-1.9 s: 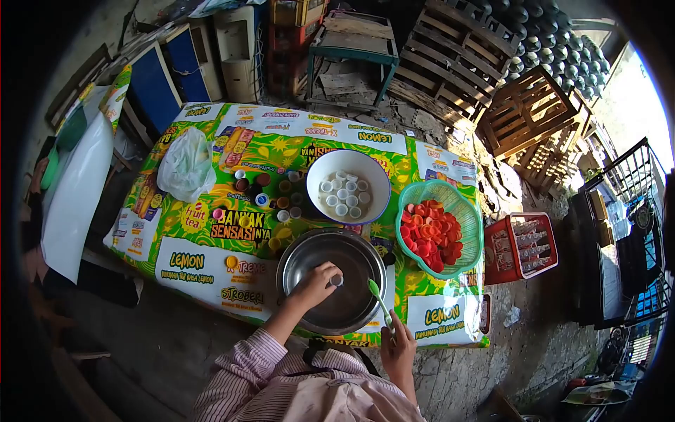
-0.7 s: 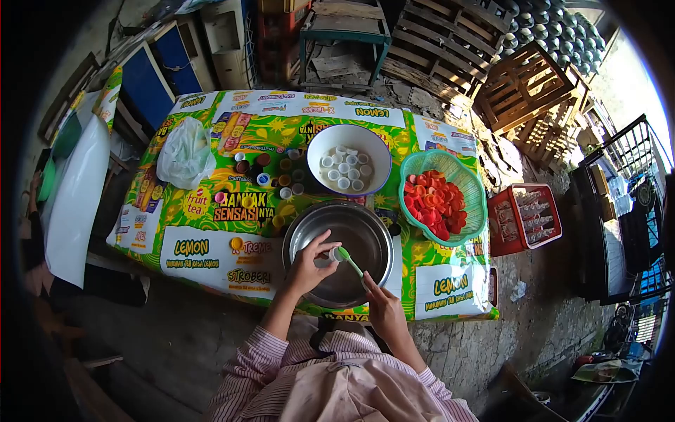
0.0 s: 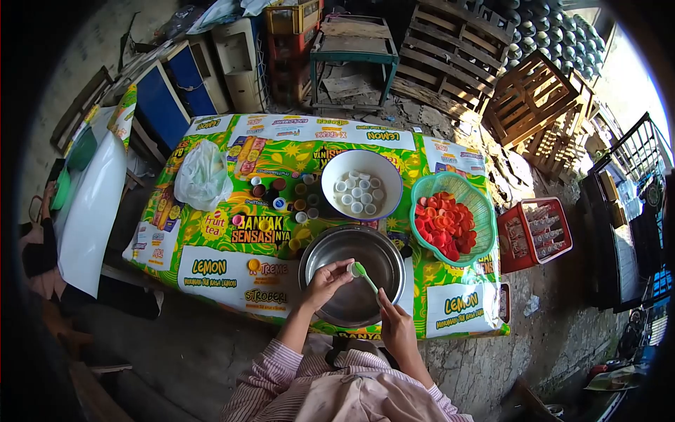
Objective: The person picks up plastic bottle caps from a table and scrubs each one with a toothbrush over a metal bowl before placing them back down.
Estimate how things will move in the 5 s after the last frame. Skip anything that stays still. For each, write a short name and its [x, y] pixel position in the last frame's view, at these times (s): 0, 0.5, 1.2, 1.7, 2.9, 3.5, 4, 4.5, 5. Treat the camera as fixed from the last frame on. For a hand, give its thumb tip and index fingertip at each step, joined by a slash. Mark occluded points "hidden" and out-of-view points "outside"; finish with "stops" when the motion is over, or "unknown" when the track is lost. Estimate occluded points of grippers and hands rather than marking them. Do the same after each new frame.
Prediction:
green toothbrush: [370, 283] [369, 281] [361, 288] [369, 289] [387, 285] [370, 287] [359, 287] [368, 281] [374, 281]
left hand: [349, 275]/[353, 260] [349, 272]/[353, 261] [338, 264]/[348, 268] [341, 265]/[352, 276] [346, 269]/[355, 256] [352, 273]/[354, 259] [331, 260]/[347, 260] [346, 270]/[352, 264] [345, 273]/[350, 262]
right hand: [382, 313]/[380, 291] [382, 311]/[381, 289] [376, 318]/[371, 295] [384, 321]/[378, 297] [394, 318]/[397, 294] [377, 317]/[375, 296] [368, 317]/[371, 292] [379, 312]/[380, 288] [383, 312]/[383, 287]

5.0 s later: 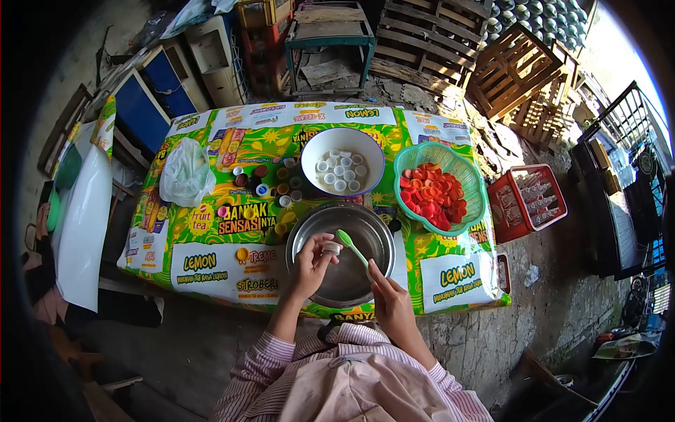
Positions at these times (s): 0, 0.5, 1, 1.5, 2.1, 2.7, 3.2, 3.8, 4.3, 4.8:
green toothbrush: [360, 255] [361, 261] [358, 267] [363, 268] [358, 269] [369, 263] [372, 273] [381, 265] [379, 255] [370, 261]
white bottle cap: [332, 248] [335, 251] [337, 252] [344, 259] [338, 253] [333, 248] [337, 262] [327, 181] hidden hidden
left hand: [331, 250]/[335, 238] [335, 251]/[336, 246] [337, 258]/[334, 243] [336, 260]/[338, 247] [333, 257]/[333, 243] [332, 252]/[337, 246] [339, 262]/[335, 257] [329, 180]/[326, 180] [273, 181]/[269, 164] [286, 210]/[283, 204]
right hand: [373, 287]/[369, 261] [375, 294]/[371, 268] [374, 297]/[373, 272] [376, 299]/[373, 274] [374, 300]/[371, 275] [378, 295]/[377, 271] [386, 300]/[388, 276] [390, 291]/[393, 270] [392, 281]/[392, 261] [383, 287]/[382, 266]

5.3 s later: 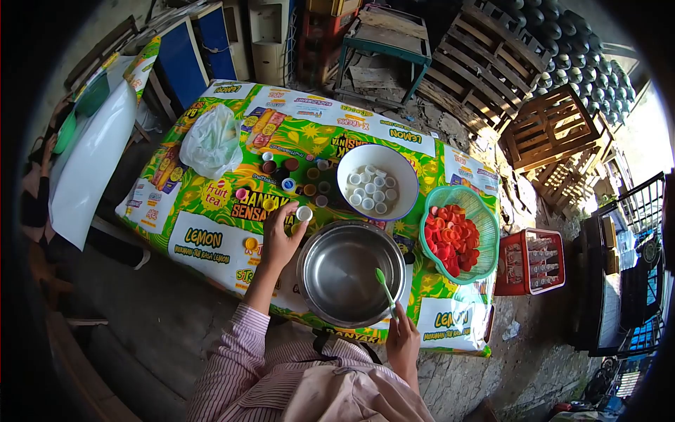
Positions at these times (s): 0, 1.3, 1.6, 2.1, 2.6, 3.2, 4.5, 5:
green toothbrush: [388, 293] [390, 298] [375, 289] [365, 289] [369, 287] [374, 294] [379, 288] [381, 285]
white bottle cap: [304, 213] [353, 271] [354, 271] [354, 265] [353, 270] [365, 267] [365, 264] [374, 260]
left hand: [306, 222]/[299, 205] [352, 280]/[355, 265] [354, 278]/[359, 260] [352, 271]/[356, 258] [350, 258]/[354, 277] [358, 268]/[367, 261] [367, 252]/[367, 265] [365, 259]/[374, 249]
right hand: [393, 321]/[399, 302] [394, 324]/[400, 306] [381, 320]/[385, 296] [368, 322]/[372, 299] [379, 319]/[378, 296] [377, 319]/[370, 300] [384, 320]/[388, 297] [380, 317]/[390, 294]

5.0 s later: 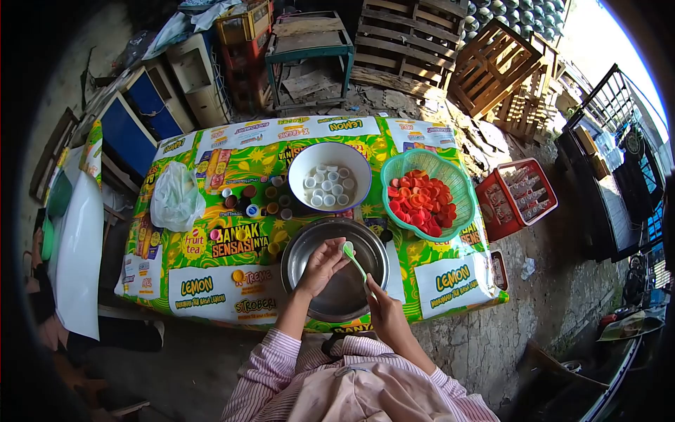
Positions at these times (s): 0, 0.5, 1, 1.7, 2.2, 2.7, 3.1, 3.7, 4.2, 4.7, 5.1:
white bottle cap: [347, 249] [337, 261] [332, 262] [332, 262] [334, 260] [330, 265] [335, 266] stops
left hand: [337, 251]/[344, 239] [324, 254]/[341, 254] [324, 259]/[338, 260] [340, 272]/[333, 250] [327, 267]/[332, 256] [330, 265]/[333, 258] [333, 267]/[332, 257] [338, 269]/[338, 259] [338, 271]/[325, 241] [335, 268]/[333, 256] [334, 270]/[334, 258]

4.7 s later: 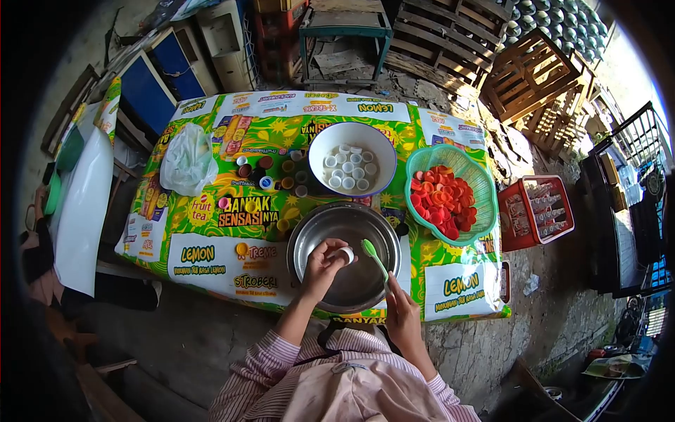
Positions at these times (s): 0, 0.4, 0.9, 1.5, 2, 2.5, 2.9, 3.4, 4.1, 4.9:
green toothbrush: [380, 264] [373, 268] [369, 274] [362, 278] [361, 280] [371, 272] [383, 271] [380, 270] [383, 270] [361, 258]
white bottle cap: [346, 254] [345, 258] [342, 258] [340, 258] [344, 254] [345, 252] [351, 261] [340, 269] [367, 162] hidden
left hand: [345, 257]/[345, 244] [344, 259]/[345, 246] [339, 255]/[345, 250] [337, 258]/[343, 251] [340, 258]/[347, 251] [345, 257]/[350, 252] [347, 259]/[345, 258] [335, 266]/[334, 262] [371, 180]/[370, 165] [288, 197]/[286, 185]
right hand: [388, 297]/[391, 272] [381, 300]/[382, 275] [378, 306]/[377, 282] [378, 306]/[378, 282] [378, 308]/[375, 284] [382, 301]/[383, 277] [396, 301]/[396, 278] [397, 300]/[398, 277] [391, 297]/[397, 276] [374, 285]/[374, 262]

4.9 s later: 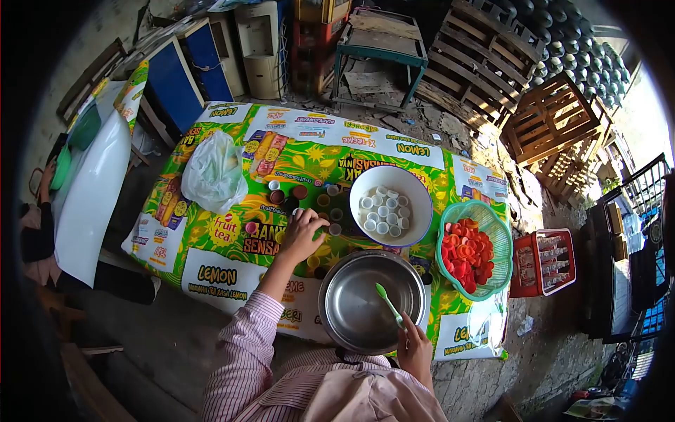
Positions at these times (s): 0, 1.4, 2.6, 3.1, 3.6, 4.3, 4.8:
green toothbrush: [392, 308] [421, 334] [403, 314] stops
white bottle cap with blue top: [335, 229] [375, 298] [381, 301] [379, 297] [384, 301] [377, 303] [374, 298]
left hand: [323, 235]/[323, 224] [373, 305]/[378, 293] [371, 300]/[378, 301] [376, 304]/[378, 302] [378, 307]/[377, 305] [373, 304]/[380, 298] [367, 299]/[372, 290]
right hand: [401, 333]/[404, 314] [423, 358]/[430, 342] [405, 342]/[410, 321] [405, 344]/[410, 324] [408, 342]/[413, 321] [403, 345]/[410, 326] [402, 346]/[409, 326]

